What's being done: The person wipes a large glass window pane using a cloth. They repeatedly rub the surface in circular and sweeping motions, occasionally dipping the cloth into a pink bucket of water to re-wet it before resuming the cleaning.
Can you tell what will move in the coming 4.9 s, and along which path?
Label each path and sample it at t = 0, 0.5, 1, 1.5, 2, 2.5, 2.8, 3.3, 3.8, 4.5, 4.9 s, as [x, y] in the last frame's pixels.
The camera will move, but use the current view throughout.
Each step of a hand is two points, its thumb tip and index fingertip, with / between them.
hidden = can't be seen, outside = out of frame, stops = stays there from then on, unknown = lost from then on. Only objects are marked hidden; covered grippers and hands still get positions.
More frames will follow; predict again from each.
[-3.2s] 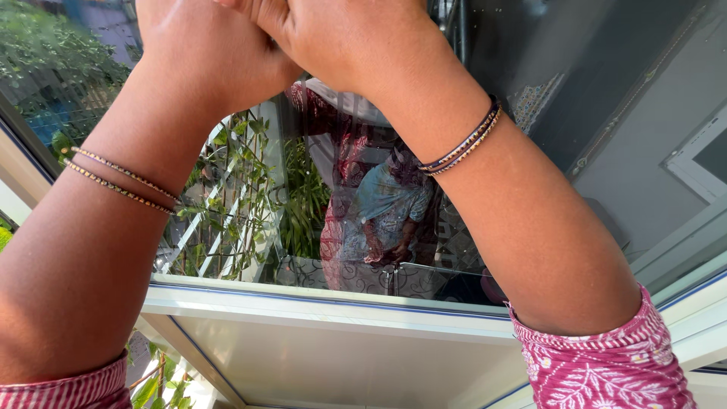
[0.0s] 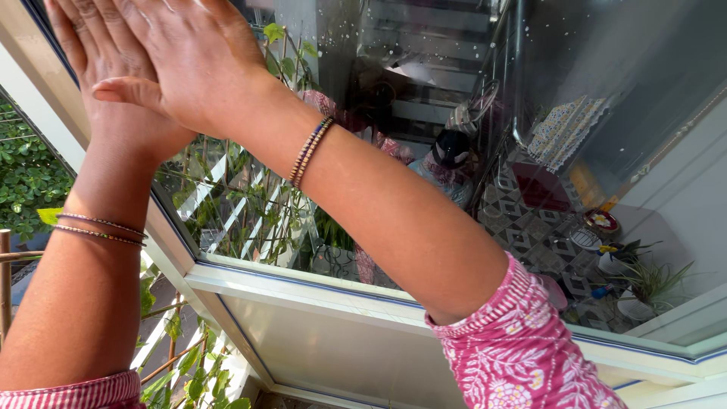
left hand: [205, 62]/outside [186, 53]/outside [203, 64]/outside [235, 62]/outside [266, 67]/outside [271, 71]/outside [293, 64]/outside [307, 61]/outside [328, 64]/outside [367, 85]/[318, 6] [375, 73]/outside

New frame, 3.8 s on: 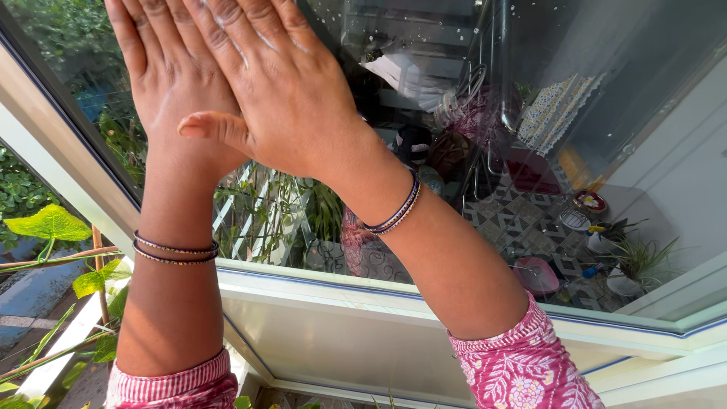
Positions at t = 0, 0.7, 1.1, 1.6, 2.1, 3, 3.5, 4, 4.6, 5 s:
small black-and-white patterned cloth: hidden [270, 12] hidden hidden hidden [400, 36] [433, 42] [465, 43] [485, 37] [493, 39]
left hand: [256, 57]/outside [299, 78]/outside [306, 65]/outside [330, 71]/outside [369, 86]/outside [408, 119]/[364, 18] [448, 122]/[400, 22] [466, 126]/[420, 26] [483, 122]/[448, 22] [489, 101]/outside
right hand: [175, 123]/outside [226, 152]/[244, 24] [235, 131]/[261, 8] [271, 124]/[301, 4] [313, 132]/[344, 7] [357, 175]/[385, 50] [394, 188]/[416, 59] [411, 177]/[441, 54] [433, 169]/[469, 49] [441, 131]/[478, 10]

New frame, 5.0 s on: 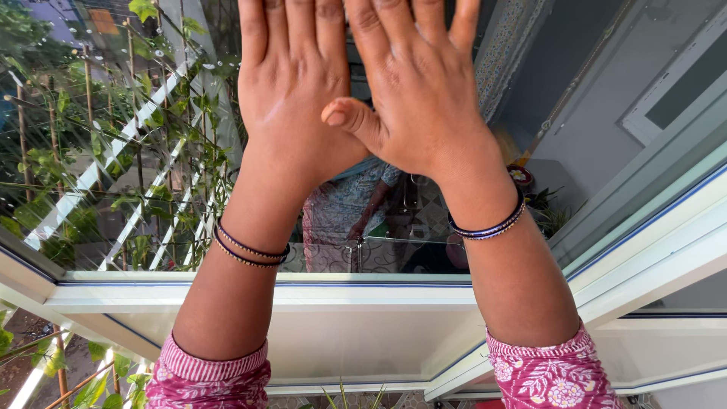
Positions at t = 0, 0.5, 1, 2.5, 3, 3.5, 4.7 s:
small black-and-white patterned cloth: [369, 13] [380, 16] [390, 18] [432, 45] [452, 40] hidden hidden
left hand: [377, 81]/outside [373, 81]/outside [388, 120]/outside [422, 115]/[420, 2] [430, 111]/[442, 4] unknown
right hand: [323, 116]/outside [353, 106]/outside [376, 109]/outside [400, 130]/outside [427, 125]/outside [458, 107]/outside [486, 95]/outside

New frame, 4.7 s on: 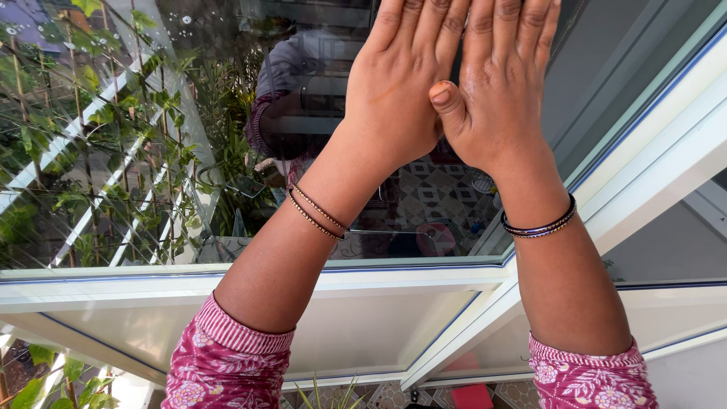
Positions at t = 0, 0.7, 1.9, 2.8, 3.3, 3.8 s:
left hand: [456, 68]/outside [469, 104]/outside [474, 70]/outside [495, 73]/outside [525, 62]/outside [535, 72]/outside
right hand: [432, 89]/outside [456, 95]/outside [452, 79]/outside [470, 82]/outside [512, 53]/outside [543, 36]/outside

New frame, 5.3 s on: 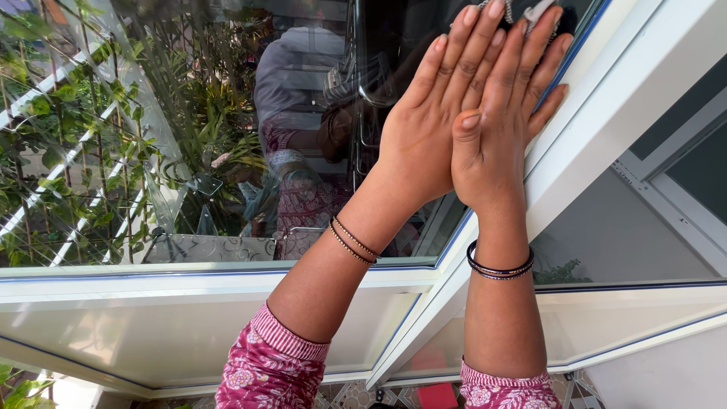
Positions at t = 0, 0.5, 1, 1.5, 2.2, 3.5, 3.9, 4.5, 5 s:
small black-and-white patterned cloth: [523, 16] [482, 32] hidden hidden hidden hidden hidden [274, 49] [250, 47]
left hand: [497, 111]/[497, 32] [466, 121]/[461, 51] [458, 121]/[459, 50] [434, 121]/[426, 58] [429, 113]/[427, 47] [339, 114]/[311, 51] [339, 109]/[317, 41] [305, 112]/[270, 46] [283, 114]/[243, 47]
right hand: [464, 131]/[518, 44] [433, 141]/[487, 59] [428, 137]/[483, 60] [402, 146]/[452, 66] [393, 133]/[448, 52] [286, 144]/[326, 56] [284, 123]/[333, 39] [243, 146]/[286, 53] [221, 149]/[262, 56]

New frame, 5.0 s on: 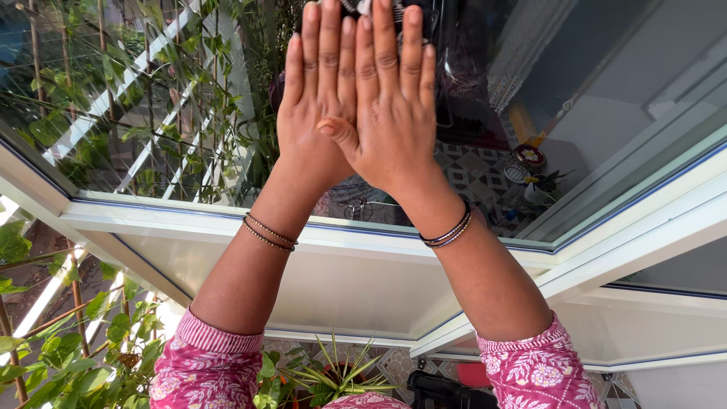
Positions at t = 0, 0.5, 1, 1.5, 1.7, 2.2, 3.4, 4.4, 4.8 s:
small black-and-white patterned cloth: [359, 8] [328, 7] [319, 25] [310, 43] [329, 61] [361, 174] outside outside hidden
left hand: [379, 84]/[350, 8] [353, 87]/[320, 11] [318, 64]/outside [301, 52]/[298, 26] [321, 86]/[314, 65] [353, 190]/[350, 174] outside outside outside
right hand: [316, 118]/[368, 19] [287, 117]/[337, 16] [293, 69]/outside [321, 53]/[312, 26] [342, 83]/[336, 56] [373, 187]/[372, 165] outside/[498, 407] outside outside

